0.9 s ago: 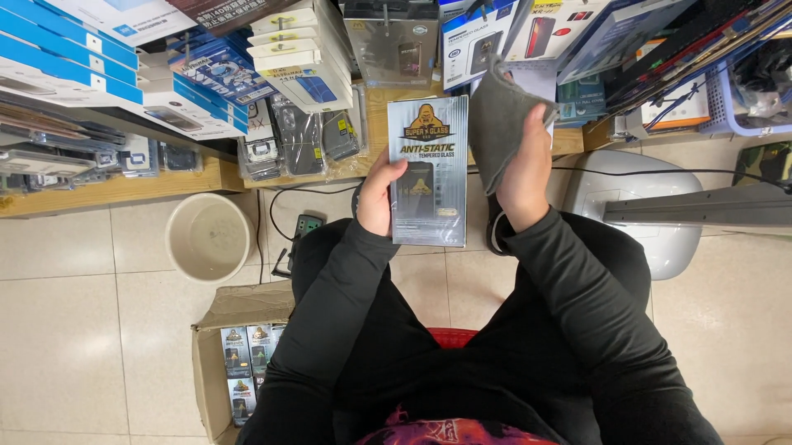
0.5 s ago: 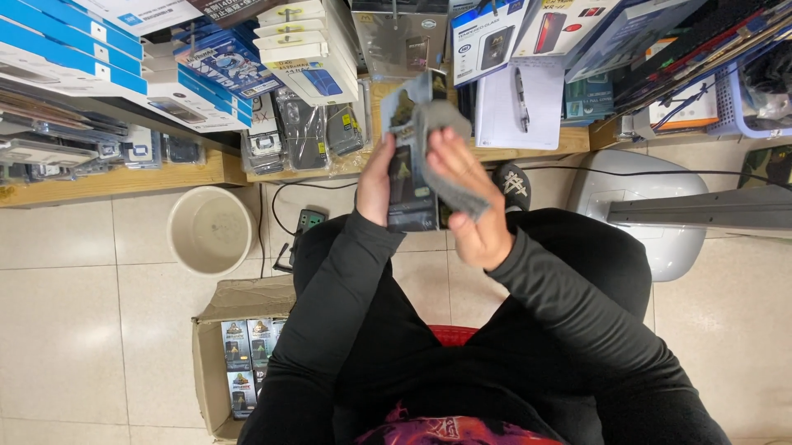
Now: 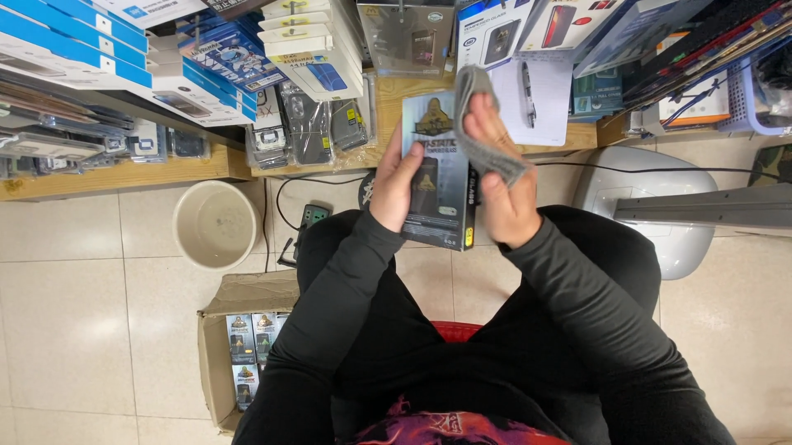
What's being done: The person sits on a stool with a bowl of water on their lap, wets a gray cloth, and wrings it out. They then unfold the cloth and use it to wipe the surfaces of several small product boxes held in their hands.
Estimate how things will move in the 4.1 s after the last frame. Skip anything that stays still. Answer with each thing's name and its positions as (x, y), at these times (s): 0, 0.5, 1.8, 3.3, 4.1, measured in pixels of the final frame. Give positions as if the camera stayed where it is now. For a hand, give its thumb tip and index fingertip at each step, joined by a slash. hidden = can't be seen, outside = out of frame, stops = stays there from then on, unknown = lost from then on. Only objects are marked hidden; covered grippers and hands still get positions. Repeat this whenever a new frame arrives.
tempered glass screen protector box: (438, 171) (367, 123) (422, 170) (400, 154) (372, 142)
gray cloth: (483, 130) (426, 200) (437, 160) (413, 192) (399, 202)
left hand: (415, 143)/(408, 106) (337, 115)/(330, 93) (390, 131)/(414, 129) (346, 106)/(396, 93) (327, 102)/(349, 97)
right hand: (495, 179)/(467, 121) (442, 230)/(414, 179) (427, 220)/(405, 157) (391, 257)/(381, 188) (389, 258)/(363, 213)

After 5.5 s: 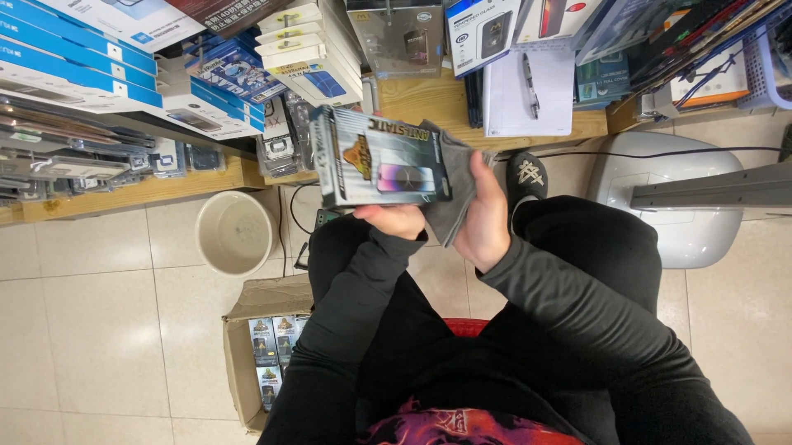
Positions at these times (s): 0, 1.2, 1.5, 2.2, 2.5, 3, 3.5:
tempered glass screen protector box: (384, 158) (450, 180) (454, 186) (464, 164) (452, 172) stops
gray cloth: (455, 185) (476, 155) (478, 151) (529, 132) (471, 149) stops
left hand: (356, 203)/(328, 143) (455, 218)/(457, 139) (459, 227)/(466, 155) (463, 215)/(463, 137) (461, 207)/(453, 134) (457, 214)/(452, 139) (466, 211)/(453, 138)
right hand: (474, 141)/(429, 130) (511, 222)/(462, 163) (488, 220)/(453, 162) (572, 149)/(527, 106) (489, 191)/(456, 140) (515, 186)/(464, 139) (492, 194)/(460, 143)

